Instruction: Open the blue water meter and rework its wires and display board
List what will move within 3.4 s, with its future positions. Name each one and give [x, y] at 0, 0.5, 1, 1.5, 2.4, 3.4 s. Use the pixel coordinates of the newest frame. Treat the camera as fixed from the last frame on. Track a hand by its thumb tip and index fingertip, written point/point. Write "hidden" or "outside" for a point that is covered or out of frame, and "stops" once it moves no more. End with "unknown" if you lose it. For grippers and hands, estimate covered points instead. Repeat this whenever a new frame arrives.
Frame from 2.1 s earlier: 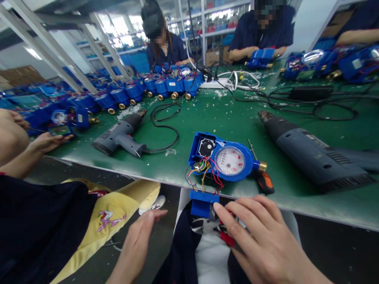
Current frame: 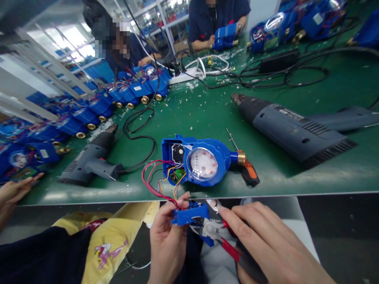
display board in blue holder: [192, 217] [193, 209] [194, 206] [194, 207] [196, 208] [197, 207]
left hand: [184, 215]/[176, 207] [187, 208]/[174, 210] [187, 207]/[174, 211] [190, 207]/[174, 211] [193, 205]/[181, 210] [192, 204]/[181, 211]
right hand: [248, 244]/[220, 213] [240, 247]/[215, 208] [244, 253]/[221, 210] [244, 252]/[221, 209] unknown

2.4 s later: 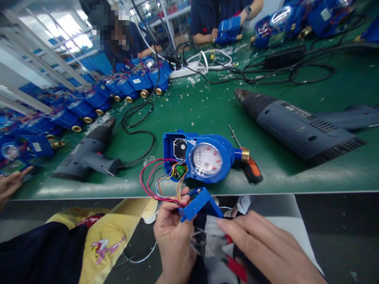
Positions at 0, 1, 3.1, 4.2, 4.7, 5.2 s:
display board in blue holder: [198, 205] [199, 204] hidden [156, 218] [186, 222] [188, 227]
red-handled cutting pliers: hidden hidden [191, 107] [163, 132] stops

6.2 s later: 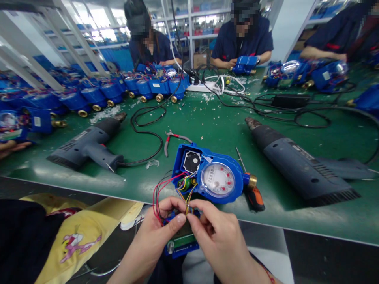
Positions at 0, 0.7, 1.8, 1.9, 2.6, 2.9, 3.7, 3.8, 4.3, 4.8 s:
blue water meter body: [209, 174] [209, 174] [209, 174] [210, 174] [203, 161] stops
display board in blue holder: [181, 236] [179, 233] [187, 235] [189, 239] [214, 227] [206, 228] [208, 229] [206, 234] [202, 244] [200, 243]
left hand: [189, 212]/[186, 213] [188, 210]/[185, 215] [195, 204]/[190, 210] [198, 207]/[192, 211] [205, 214]/[200, 202] [186, 203]/[188, 202] [181, 195]/[184, 204] [181, 197]/[184, 205] [181, 203]/[183, 207] [183, 203]/[183, 210]
right hand: [192, 214]/[186, 210] [193, 210]/[190, 216] [233, 195]/[243, 164] [236, 189]/[238, 160] [217, 193]/[210, 196] [200, 196]/[202, 201] [213, 200]/[207, 198] [206, 209]/[200, 212] [187, 212]/[186, 221] [191, 209]/[190, 221]

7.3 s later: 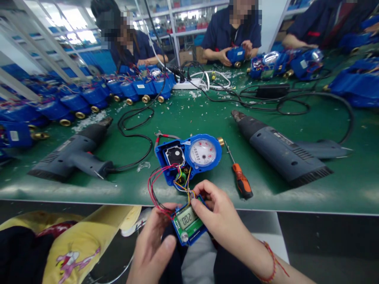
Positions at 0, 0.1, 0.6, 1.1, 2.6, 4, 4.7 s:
left hand: [173, 226]/[172, 205] [190, 225]/[183, 203] [191, 215]/[190, 198] [191, 217]/[190, 201] [193, 205]/[192, 185] [195, 201]/[192, 186] [190, 201]/[188, 184]
right hand: [193, 200]/[193, 200] [191, 204]/[190, 201] [189, 192]/[189, 197] [194, 192]/[193, 196] [214, 203]/[214, 200] [209, 203]/[212, 200] [195, 187]/[196, 187]

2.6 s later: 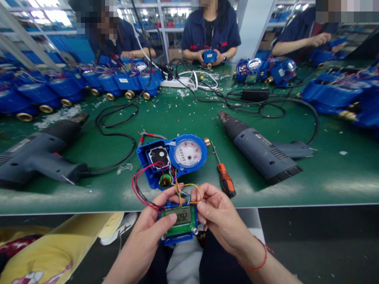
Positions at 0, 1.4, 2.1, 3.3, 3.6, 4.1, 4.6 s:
display board in blue holder: [179, 223] [179, 222] [174, 221] [188, 213] [180, 211] [171, 211] [168, 211]
orange-handled screwdriver: [223, 172] [223, 172] [223, 172] [223, 172] [223, 172] [213, 143] [206, 134]
left hand: [177, 208]/[176, 187] [180, 204]/[177, 188] [174, 205]/[173, 187] [188, 199]/[186, 182] [184, 196]/[181, 176] [176, 196]/[178, 181] [173, 200]/[182, 189]
right hand: [198, 205]/[199, 202] [194, 205]/[196, 202] [178, 190]/[180, 189] [197, 175]/[198, 181] [210, 174]/[206, 179] [209, 159]/[202, 161] [193, 184]/[196, 194]

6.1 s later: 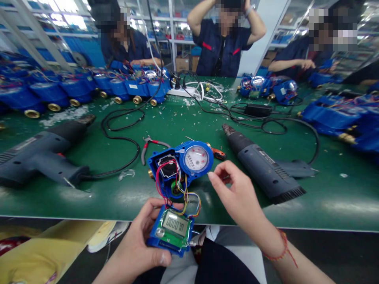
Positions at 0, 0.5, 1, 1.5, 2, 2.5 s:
blue water meter body: [182, 165] [183, 170] [183, 171] [182, 175] stops
display board in blue holder: [172, 229] [170, 236] [177, 243] [177, 242] [174, 250] [173, 248]
left hand: [169, 255]/[169, 205] [168, 247]/[172, 204] [183, 256]/[173, 218] [182, 259]/[171, 218] [180, 271]/[171, 226] [182, 266]/[171, 225]
right hand: [205, 174]/[211, 176] [201, 184]/[196, 152] [209, 189]/[207, 169] [184, 206]/[184, 213] [189, 214]/[181, 216] [206, 213]/[199, 199]

